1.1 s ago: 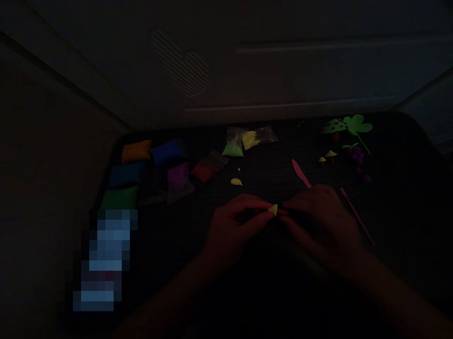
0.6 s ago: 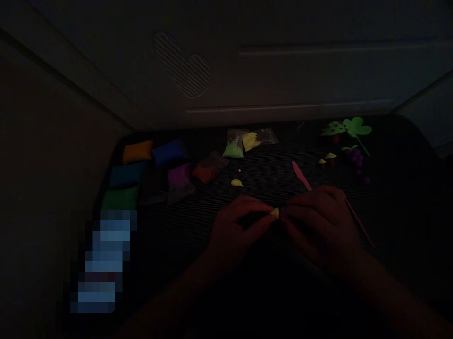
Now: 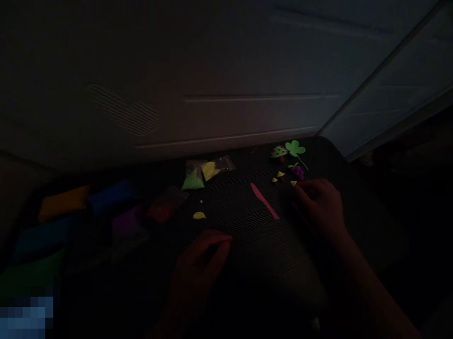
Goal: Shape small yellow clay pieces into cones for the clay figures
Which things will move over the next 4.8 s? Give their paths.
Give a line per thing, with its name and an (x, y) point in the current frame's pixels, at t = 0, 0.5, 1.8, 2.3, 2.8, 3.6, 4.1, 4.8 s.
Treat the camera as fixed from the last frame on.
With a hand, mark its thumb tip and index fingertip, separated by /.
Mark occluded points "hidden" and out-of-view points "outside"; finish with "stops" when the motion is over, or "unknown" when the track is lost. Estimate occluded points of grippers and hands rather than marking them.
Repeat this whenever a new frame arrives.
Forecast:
yellow clay lump: (199, 216) (199, 216) (199, 216) (202, 217) (208, 220) (225, 235) (227, 237) (211, 232)
left hand: (226, 244)/(232, 241) (222, 245)/(227, 244) (221, 244)/(227, 243) (202, 224)/(201, 211) (207, 224)/(209, 219) (225, 237)/(229, 234) (228, 237)/(232, 236) (212, 229)/(213, 222)
right hand: (297, 189)/(298, 188) (293, 189)/(293, 188) (297, 191)/(297, 191) (297, 192)/(298, 192) (293, 196)/(292, 195) (230, 238)/(224, 233) (233, 236)/(235, 236) (239, 254)/(232, 237)

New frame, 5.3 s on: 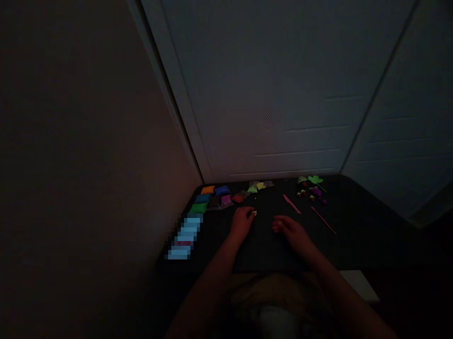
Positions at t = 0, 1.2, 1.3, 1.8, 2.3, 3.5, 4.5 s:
small yellow clay ball: hidden hidden (273, 227) (272, 230) (263, 228) hidden (253, 226)
left hand: (256, 211)/(254, 209) (269, 229)/(273, 225) (271, 230)/(273, 225) (271, 229)/(272, 229) (264, 227)/(266, 224) (260, 224)/(258, 221) (254, 225)/(252, 215)
right hand: (277, 223)/(273, 220) (273, 231)/(272, 230) (274, 229)/(273, 227) (271, 233)/(272, 230) (276, 230)/(274, 227) stops

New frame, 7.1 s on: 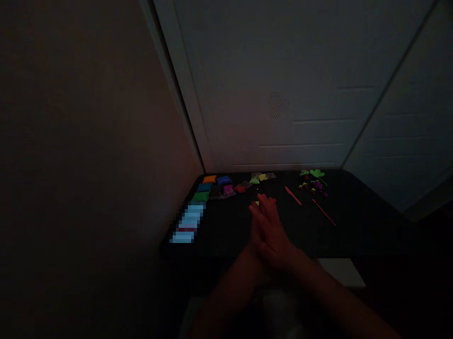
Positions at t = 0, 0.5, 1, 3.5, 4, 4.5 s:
small yellow clay ball: hidden hidden (278, 249) hidden hidden (282, 237)
right hand: (256, 245)/(250, 205) (295, 262)/(277, 208) unknown

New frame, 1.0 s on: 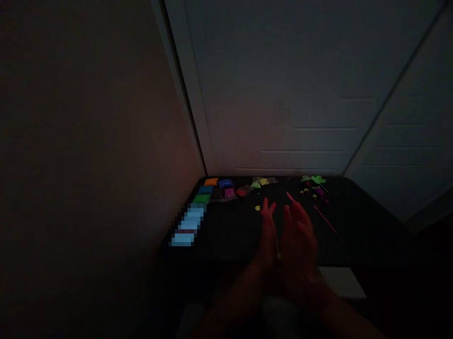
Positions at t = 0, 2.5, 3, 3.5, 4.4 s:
small yellow clay ball: (279, 256) hidden hidden (282, 244) (267, 234)

